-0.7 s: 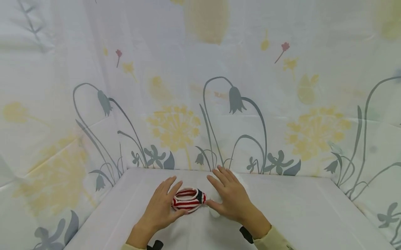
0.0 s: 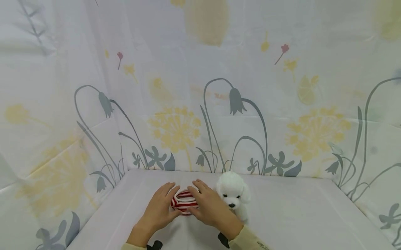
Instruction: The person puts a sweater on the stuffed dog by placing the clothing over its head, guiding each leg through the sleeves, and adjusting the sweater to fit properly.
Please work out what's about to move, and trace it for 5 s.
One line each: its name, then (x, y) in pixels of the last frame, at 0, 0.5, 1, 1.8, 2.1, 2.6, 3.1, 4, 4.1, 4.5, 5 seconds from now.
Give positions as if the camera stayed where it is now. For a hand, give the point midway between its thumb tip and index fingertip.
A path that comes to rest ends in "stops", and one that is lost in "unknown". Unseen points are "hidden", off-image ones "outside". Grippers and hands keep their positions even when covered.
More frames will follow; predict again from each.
red and white striped sweater: (185, 202) (185, 202) (183, 204) (183, 210) (183, 212) (190, 203) (206, 183) (235, 177) (235, 179) (233, 184) (232, 187)
left hand: (182, 198) (181, 198) (182, 198) (182, 205) (180, 208) (182, 197) (200, 180) (228, 178) (229, 181) (230, 189) (228, 193)
right hand: (190, 197) (188, 196) (187, 196) (193, 205) (193, 208) (199, 199) (217, 182) (245, 179) (244, 181) (237, 188) (237, 192)

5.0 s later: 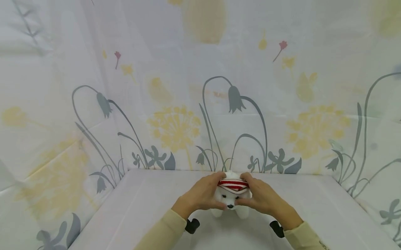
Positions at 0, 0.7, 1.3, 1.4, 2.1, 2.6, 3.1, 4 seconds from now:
red and white striped sweater: (232, 185) (228, 185) (226, 185) (226, 185) (225, 187) (225, 189) (225, 187) (221, 189)
white stuffed dog: (231, 199) (230, 200) (228, 201) (228, 202) (226, 203) (224, 202) (226, 201) (222, 201)
left hand: (228, 191) (225, 192) (222, 192) (223, 193) (223, 191) (224, 191) (223, 190) (218, 190)
right hand: (238, 191) (236, 191) (233, 192) (233, 192) (231, 192) (230, 190) (230, 189) (226, 190)

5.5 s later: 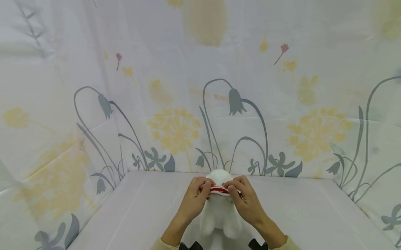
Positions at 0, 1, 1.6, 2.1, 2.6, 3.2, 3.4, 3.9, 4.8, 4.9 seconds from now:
white stuffed dog: (219, 204) (220, 202) (219, 200) (220, 199) (221, 198) (220, 196) (220, 195) (220, 193) (223, 191) (224, 190)
left hand: (216, 184) (215, 190) (209, 191) (214, 191) (213, 191) (215, 192) (215, 191) (217, 190) (222, 193) (223, 194)
right hand: (227, 188) (230, 190) (234, 196) (227, 199) (224, 204) (224, 208) (226, 207) (222, 212) (225, 204) (225, 204)

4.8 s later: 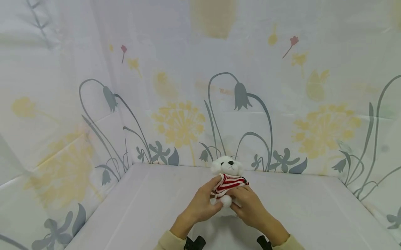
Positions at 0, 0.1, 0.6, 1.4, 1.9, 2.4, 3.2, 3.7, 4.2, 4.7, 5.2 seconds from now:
red and white striped sweater: (229, 185) (230, 184) (233, 186) (229, 192) (229, 194) (230, 193) (231, 195) (228, 198) (227, 200) (221, 201) (218, 205)
white stuffed dog: (227, 186) (227, 186) (228, 186) (234, 187) (234, 188) (233, 197) (232, 206) (231, 207) (230, 208) stops
left hand: (226, 189) (227, 189) (229, 194) (230, 196) (231, 196) (231, 199) (230, 197) (227, 197) (225, 195) (222, 195) (219, 197)
right hand: (228, 199) (228, 199) (227, 192) (229, 200) (229, 201) (233, 198) (233, 198) (232, 198) (229, 200) (225, 204) (224, 205)

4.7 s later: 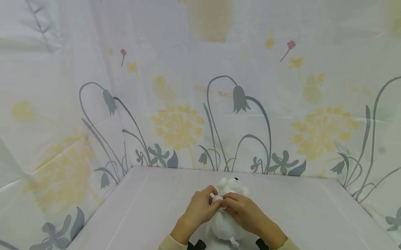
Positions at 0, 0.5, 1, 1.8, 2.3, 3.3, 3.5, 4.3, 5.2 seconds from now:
red and white striped sweater: (221, 203) (217, 207) (214, 210) (219, 206) (221, 204) (209, 202) (210, 203) (209, 206) (213, 209)
white stuffed dog: (228, 210) (227, 212) (223, 215) (223, 214) (224, 216) (218, 216) (220, 216) (220, 217) (224, 217)
left hand: (222, 198) (218, 199) (215, 201) (208, 196) (222, 203) (208, 195) (210, 194) (212, 191) (215, 192)
right hand: (224, 206) (223, 208) (217, 209) (225, 202) (228, 203) (222, 201) (223, 198) (223, 198) (228, 195)

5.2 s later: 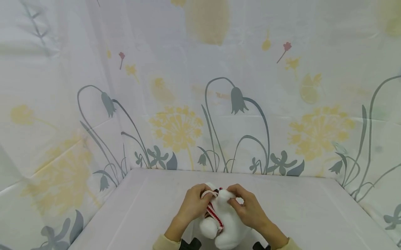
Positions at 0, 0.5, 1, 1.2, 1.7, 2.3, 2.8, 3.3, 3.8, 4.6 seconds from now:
red and white striped sweater: (212, 210) (213, 212) (214, 216) (212, 215) (214, 215) (219, 211) (220, 212) (221, 211) stops
left hand: (214, 193) (213, 194) (215, 193) (212, 196) (212, 198) (222, 205) stops
right hand: (227, 196) (224, 205) (224, 205) (223, 206) (223, 205) (221, 198) (224, 205) (227, 204) (230, 206) (229, 207)

